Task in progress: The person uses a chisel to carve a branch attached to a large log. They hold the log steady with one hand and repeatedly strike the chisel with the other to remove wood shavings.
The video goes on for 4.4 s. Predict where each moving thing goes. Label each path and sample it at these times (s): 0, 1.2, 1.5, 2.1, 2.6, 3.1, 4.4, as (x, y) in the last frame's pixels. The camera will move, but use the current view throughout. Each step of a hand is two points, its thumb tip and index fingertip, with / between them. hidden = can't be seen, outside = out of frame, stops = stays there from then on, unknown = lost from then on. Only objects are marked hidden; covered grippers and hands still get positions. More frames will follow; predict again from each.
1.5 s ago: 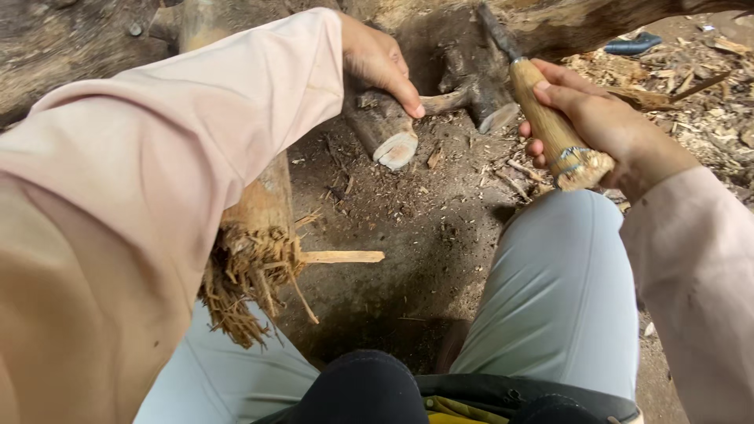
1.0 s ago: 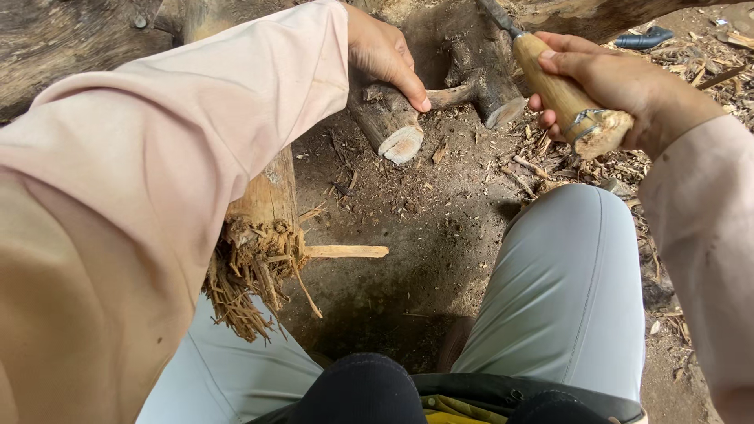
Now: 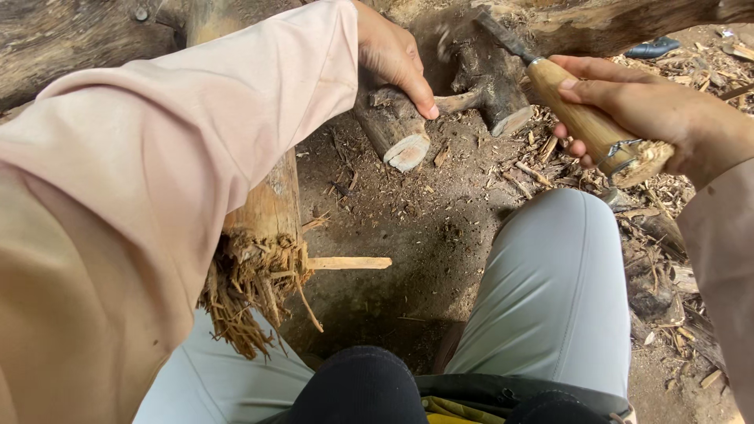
wooden-handled chisel: (568, 99) (585, 114) (598, 103) (575, 67) (471, 46) (436, 49) (428, 44)
left hand: (429, 118)/(410, 118) (427, 121)/(402, 114) (426, 115)/(400, 108) (432, 90)/(402, 85) (423, 103)/(396, 97) (426, 102)/(399, 88) (448, 70)/(423, 67)
right hand: (558, 82)/(542, 57) (572, 99)/(555, 67) (588, 92)/(566, 62) (584, 57)/(550, 51) (472, 41)/(464, 16) (421, 41)/(422, 42) (393, 11)/(398, 9)

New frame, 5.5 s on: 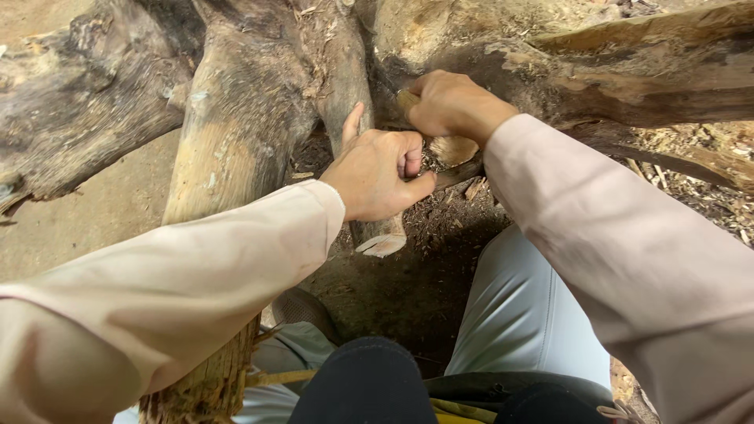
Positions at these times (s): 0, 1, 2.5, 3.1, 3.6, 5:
wooden-handled chisel: (436, 132) (433, 116) (419, 117) (440, 101) (416, 123) (427, 120)
left hand: (430, 183)/(404, 181) (435, 180)/(404, 176) (354, 72)/(342, 42) (355, 70)/(345, 42) (364, 78)/(343, 47) (366, 80)/(346, 48)
right hand: (402, 101)/(418, 93) (410, 105)/(404, 102) (376, 86)/(389, 80) (409, 94)/(410, 77) (396, 95)/(394, 110) (381, 80)/(401, 78)

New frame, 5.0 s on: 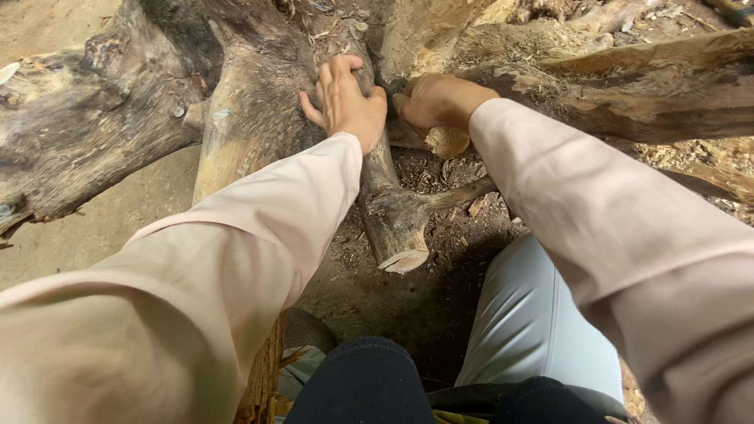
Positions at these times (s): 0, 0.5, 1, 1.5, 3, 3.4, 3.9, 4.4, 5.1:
wooden-handled chisel: (436, 133) (438, 131) (452, 154) (442, 155) (426, 147) (434, 161) (439, 143) (429, 147) (443, 153)
right hand: (392, 94)/(409, 93) (392, 98)/(408, 103) (405, 118)/(424, 146) (406, 125)/(428, 152) (420, 147)/(413, 159) (417, 145)/(419, 159) (411, 123)/(420, 148) (422, 143)/(421, 153) (418, 127)/(424, 149)

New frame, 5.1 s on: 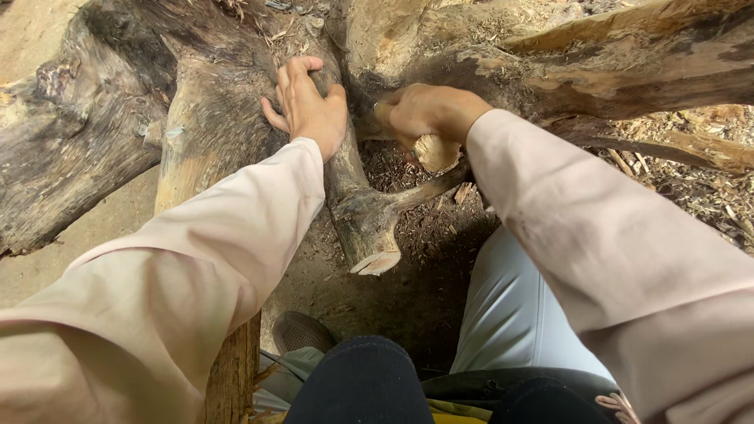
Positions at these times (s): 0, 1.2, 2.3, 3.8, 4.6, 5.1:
right hand: (388, 115)/(398, 137) (392, 133)/(389, 142) (374, 116)/(391, 150) (394, 110)/(398, 130) (384, 126)/(398, 154) (409, 154)/(391, 144)

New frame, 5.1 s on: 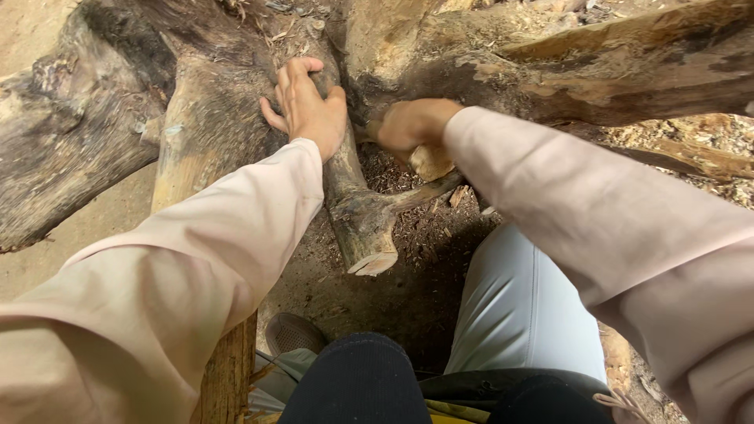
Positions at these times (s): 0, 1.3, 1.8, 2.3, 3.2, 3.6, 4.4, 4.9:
wooden-handled chisel: (415, 153) (420, 137) (402, 122) (423, 141) (423, 157) (392, 125) (396, 122) (401, 115)
right hand: (406, 156)/(389, 146) (388, 117)/(393, 145) (387, 115)/(400, 98) (382, 122)/(386, 110) (378, 137)/(386, 124) (413, 123)/(398, 108) (386, 101)/(387, 119) (388, 89)/(388, 111)

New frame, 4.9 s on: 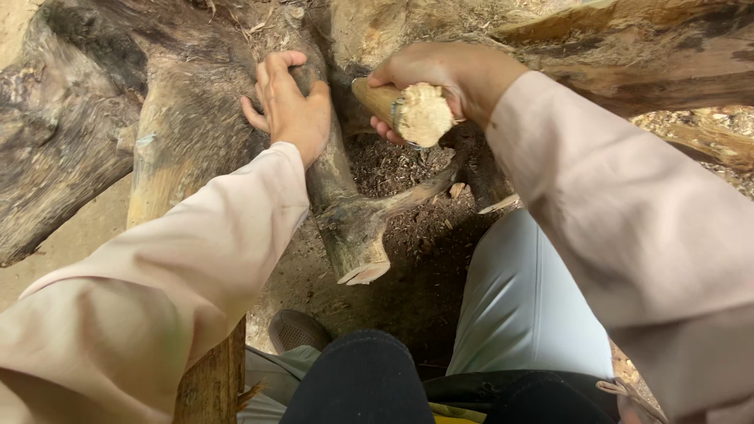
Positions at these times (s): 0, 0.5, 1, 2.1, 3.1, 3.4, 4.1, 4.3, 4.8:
wooden-handled chisel: (391, 106) (388, 115) (404, 122) (413, 144) (399, 111) (418, 148) (397, 119) (401, 130) (407, 127)
right hand: (375, 79)/(378, 102) (370, 92)/(373, 112) (349, 87)/(381, 99) (393, 121)/(392, 120) (385, 95)/(388, 120) (392, 122)/(387, 117) (351, 86)/(367, 75) (361, 95)/(375, 90) (353, 93)/(368, 82)

